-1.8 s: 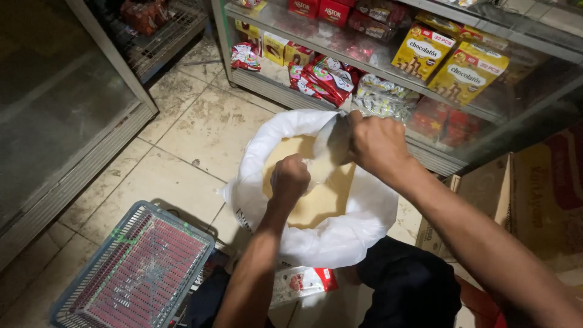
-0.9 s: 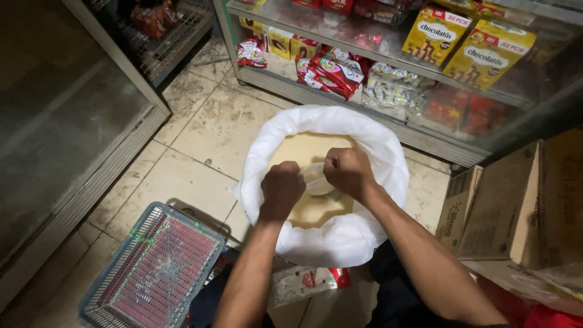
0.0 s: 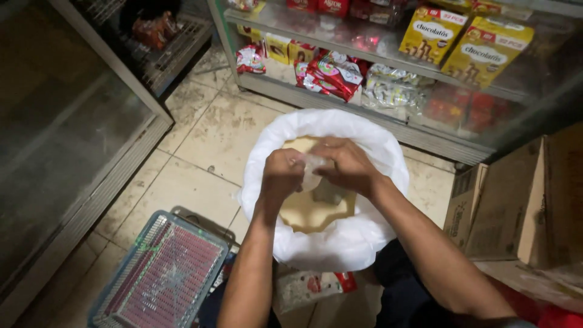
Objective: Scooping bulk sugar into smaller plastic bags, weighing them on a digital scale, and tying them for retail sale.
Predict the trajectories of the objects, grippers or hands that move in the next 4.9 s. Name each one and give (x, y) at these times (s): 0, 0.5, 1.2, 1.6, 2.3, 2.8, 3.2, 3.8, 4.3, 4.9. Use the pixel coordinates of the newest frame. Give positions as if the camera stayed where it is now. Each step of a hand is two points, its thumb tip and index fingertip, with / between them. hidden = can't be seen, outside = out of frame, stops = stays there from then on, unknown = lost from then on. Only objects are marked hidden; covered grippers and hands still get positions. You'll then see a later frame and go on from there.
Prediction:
small clear bag of sugar: (311, 173) (322, 157) (324, 172) (319, 192) (328, 173) (324, 173) (322, 166) (310, 180) (313, 197) (296, 201)
left hand: (300, 163)/(307, 162) (300, 160)/(308, 149) (316, 158)/(319, 159) (325, 168)/(324, 167) (322, 164)/(319, 161) (307, 162)/(307, 162) (310, 142)/(311, 148) (295, 149)/(295, 147) (297, 142)/(298, 149) (260, 167)/(255, 179)
right hand: (314, 171)/(306, 158) (324, 139)/(324, 140) (325, 152)/(325, 151) (316, 180)/(317, 168) (334, 158)/(329, 152) (335, 153)/(329, 150) (332, 169)/(318, 153) (324, 168)/(324, 173) (328, 157)/(328, 161) (288, 169)/(300, 166)

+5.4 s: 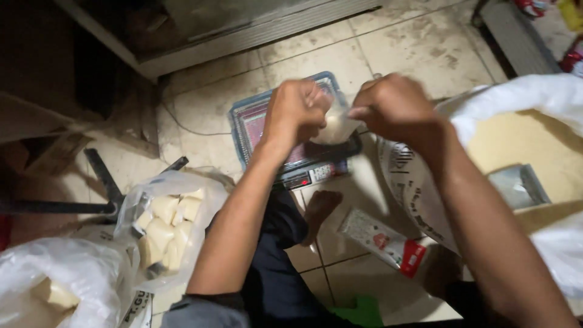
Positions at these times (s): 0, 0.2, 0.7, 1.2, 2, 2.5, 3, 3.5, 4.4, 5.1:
small clear bag of sugar: (335, 125) (310, 135) (300, 154) (298, 155) (293, 153) (293, 153) (301, 152) (364, 165) outside outside
left hand: (330, 122)/(321, 116) (296, 126)/(297, 130) (289, 154)/(289, 158) (292, 148)/(284, 147) (262, 121)/(251, 115) (297, 173)/(287, 127) (298, 175)/(286, 133) (300, 138)/(300, 138) outside outside
right hand: (355, 118)/(361, 123) (319, 127)/(324, 127) (315, 156)/(314, 159) (310, 164)/(306, 155) (321, 151)/(312, 134) (318, 160)/(307, 123) (310, 169)/(306, 137) (302, 145)/(304, 143) outside outside

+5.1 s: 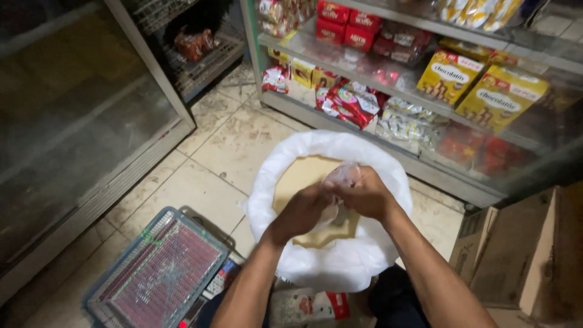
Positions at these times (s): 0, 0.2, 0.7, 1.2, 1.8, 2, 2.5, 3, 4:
small clear bag of sugar: (335, 199) (331, 207) (352, 240) (351, 244) (307, 198) (304, 198) (302, 186) (303, 189) (303, 214)
left hand: (332, 195)/(338, 201) (319, 198)/(330, 196) (359, 222)/(372, 220) (367, 208)/(368, 224) (289, 168)/(300, 178) (283, 166)/(296, 174) (265, 163)/(281, 167) (268, 169)/(291, 168) (310, 199)/(313, 205)
right hand: (324, 186)/(330, 191) (330, 185)/(336, 193) (332, 198)/(354, 214) (341, 195)/(345, 203) (329, 202)/(299, 207) (312, 209)/(297, 210) (333, 206)/(321, 178) (324, 211)/(322, 187) (320, 196)/(316, 201)

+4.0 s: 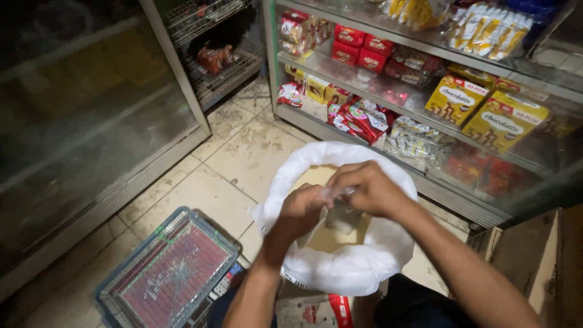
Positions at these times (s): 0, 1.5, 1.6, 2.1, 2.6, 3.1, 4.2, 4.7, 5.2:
small clear bag of sugar: (319, 211) (336, 222) (335, 221) (348, 275) (329, 230) (325, 224) (294, 305) (291, 318) (287, 321)
left hand: (326, 198)/(327, 205) (337, 217)/(331, 216) (347, 202)/(342, 201) (358, 245)/(360, 244) (324, 202)/(335, 198) (319, 205)/(328, 191) (296, 303)/(298, 299) (294, 319)/(292, 315) (294, 307)/(292, 305)
right hand: (336, 195)/(332, 199) (369, 223)/(362, 219) (380, 220)/(375, 215) (359, 232)/(350, 234) (338, 205)/(336, 209) (329, 206)/(326, 193) (301, 295)/(311, 291) (294, 301)/(306, 291) (294, 305)/(295, 301)

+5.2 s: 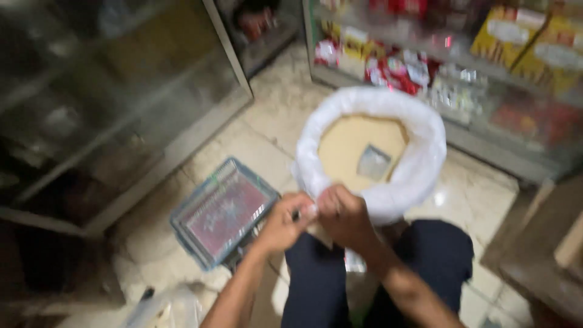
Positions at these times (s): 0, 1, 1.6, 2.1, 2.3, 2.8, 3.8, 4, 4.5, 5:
small clear bag of sugar: (312, 219) (316, 213) (320, 213) (315, 214) (322, 224) (311, 215) (323, 224) (337, 231) (329, 227) (233, 225)
left hand: (318, 210)/(316, 210) (317, 209)/(318, 215) (315, 202)/(318, 207) (309, 208)/(313, 197) (318, 205)/(321, 200) (329, 209)/(318, 210) (319, 213)/(320, 221) (333, 206)/(337, 212) (305, 213)/(310, 206) (195, 240)/(204, 213)
right hand: (318, 207)/(318, 203) (320, 207)/(328, 216) (320, 209)/(323, 215) (316, 211)/(315, 210) (324, 205)/(320, 208) (326, 200)/(325, 206) (314, 200)/(311, 201) (328, 197)/(325, 195) (326, 256)/(311, 211) (224, 244)/(208, 235)

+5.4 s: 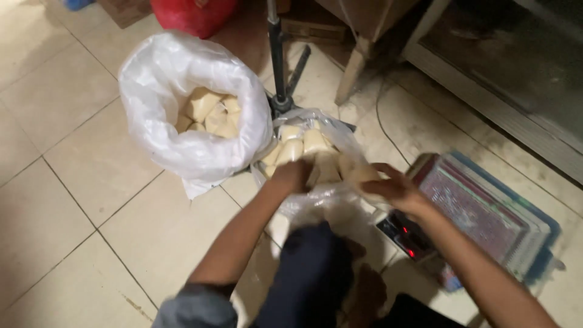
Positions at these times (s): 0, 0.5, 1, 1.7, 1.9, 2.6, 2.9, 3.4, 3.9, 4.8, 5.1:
small clear bag of sugar: (363, 178) (327, 165) hidden hidden hidden hidden hidden hidden hidden hidden hidden
left hand: (311, 188)/(310, 170) (306, 227)/(307, 222) (333, 210)/(337, 201) (475, 278)/(475, 281) (491, 303)/(491, 308) outside outside outside outside outside outside
right hand: (363, 184)/(367, 165) (313, 192)/(310, 188) (391, 209)/(386, 211) outside outside outside outside outside outside outside outside

